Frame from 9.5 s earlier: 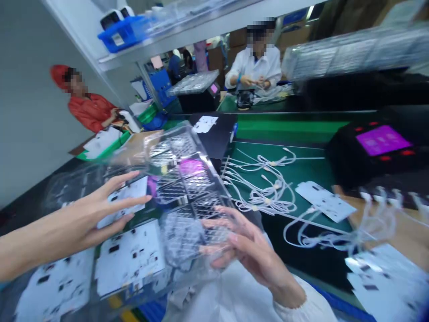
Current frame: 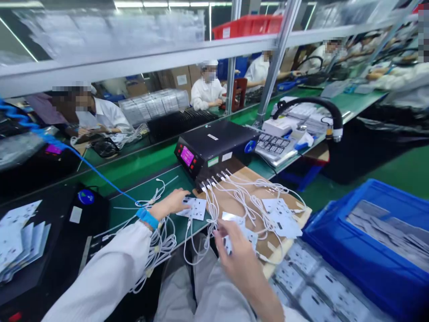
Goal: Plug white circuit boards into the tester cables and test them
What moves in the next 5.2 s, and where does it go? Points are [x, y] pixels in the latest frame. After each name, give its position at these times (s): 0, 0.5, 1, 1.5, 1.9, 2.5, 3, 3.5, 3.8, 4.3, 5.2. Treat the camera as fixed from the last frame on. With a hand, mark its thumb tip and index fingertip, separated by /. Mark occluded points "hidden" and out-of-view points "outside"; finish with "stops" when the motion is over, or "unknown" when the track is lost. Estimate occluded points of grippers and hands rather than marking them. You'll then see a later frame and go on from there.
white circuit board: [193, 208] [184, 203] [171, 194] [160, 177] [150, 174] [184, 203] [219, 191] [233, 194] [234, 196] [219, 195] [228, 215]
white circuit board: [233, 224] [233, 224] [233, 224] [233, 224] [233, 224] [233, 224] [230, 216] [235, 200] [231, 201] hidden hidden
white circuit board: [247, 240] [247, 240] [247, 240] [247, 240] [247, 240] [247, 240] [247, 240] [247, 240] [247, 240] [247, 240] [241, 233]
white tester cable: [189, 255] [189, 255] [171, 238] [173, 227] [176, 217] [176, 219] stops
left hand: [189, 207]/[191, 195] [182, 200]/[184, 194] [162, 188]/[168, 185] [141, 175]/[144, 170] [130, 176]/[130, 170] [173, 205]/[177, 196] [219, 200]/[218, 184] [235, 199]/[237, 199] [228, 193]/[228, 199] [212, 195]/[212, 196] [223, 214]/[224, 215]
right hand: [220, 233]/[216, 225] [190, 198]/[195, 198] [173, 186]/[173, 196] [166, 196]/[165, 204] [176, 187]/[176, 197] [217, 227]/[218, 219] [231, 200]/[236, 208] [238, 188]/[241, 197] [243, 199]/[247, 210] [231, 207]/[233, 210] [241, 215]/[248, 220]

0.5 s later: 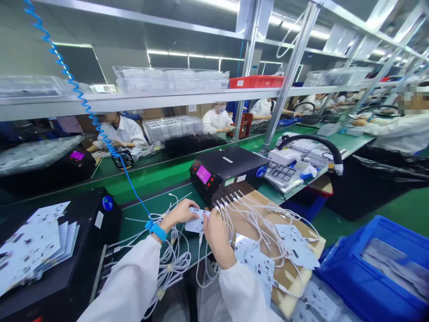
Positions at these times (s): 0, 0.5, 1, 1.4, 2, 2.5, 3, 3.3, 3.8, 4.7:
white circuit board: [196, 221] [187, 209] [179, 191] [171, 187] [200, 220] [236, 210] [248, 216] [249, 217] [235, 214] [243, 237]
white circuit board: [247, 250] [247, 250] [247, 250] [247, 250] [247, 250] [246, 238] [253, 220] [250, 221] hidden hidden
white circuit board: [261, 273] [261, 273] [261, 273] [261, 273] [261, 273] [261, 273] [261, 273] [261, 273] [261, 273] [259, 256]
white tester cable: [199, 264] [191, 254] [192, 242] [193, 233] [192, 235] stops
left hand: [198, 217]/[199, 211] [187, 201]/[191, 199] [170, 186]/[169, 182] [162, 187]/[159, 181] [196, 218]/[198, 211] [242, 217]/[239, 202] [252, 220]/[254, 220] [247, 213]/[247, 219] [234, 212]/[232, 214] [242, 233]/[242, 235]
right hand: [207, 215]/[210, 216] [195, 200]/[195, 210] [189, 210]/[186, 217] [193, 203]/[193, 212] [232, 249]/[233, 241] [248, 221]/[253, 229] [257, 209]/[259, 219] [262, 220]/[265, 232] [248, 228]/[249, 232] [259, 237]/[266, 243]

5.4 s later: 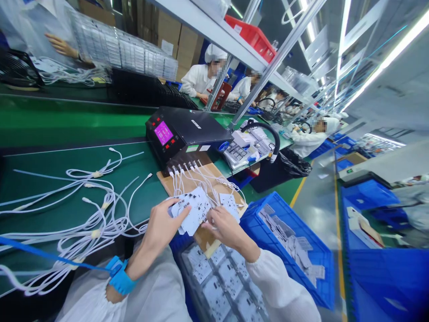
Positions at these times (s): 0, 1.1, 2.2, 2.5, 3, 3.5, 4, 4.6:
white circuit board: [191, 208] [203, 197] [207, 204] [207, 200] [199, 193] outside [211, 316] [231, 239]
white circuit board: [229, 207] [231, 206] [212, 214] hidden hidden hidden hidden hidden
left hand: [190, 206]/[186, 204] [203, 192]/[197, 194] [209, 202]/[206, 198] [207, 196]/[202, 196] [198, 192]/[186, 186] [200, 306]/[191, 287] [200, 306]/[199, 287] [156, 312]/[163, 285]
right hand: [201, 224]/[210, 226] [228, 199]/[226, 201] [216, 198]/[218, 206] [221, 210]/[223, 218] [218, 211]/[213, 202] [237, 319]/[210, 286] [227, 319]/[219, 299] [236, 235]/[234, 236]

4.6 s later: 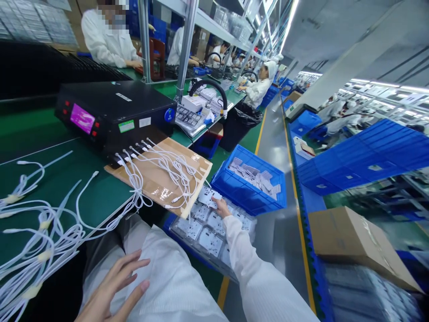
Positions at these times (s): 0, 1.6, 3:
left hand: [141, 281]/[145, 260] [148, 275]/[153, 252] [145, 291]/[150, 263]

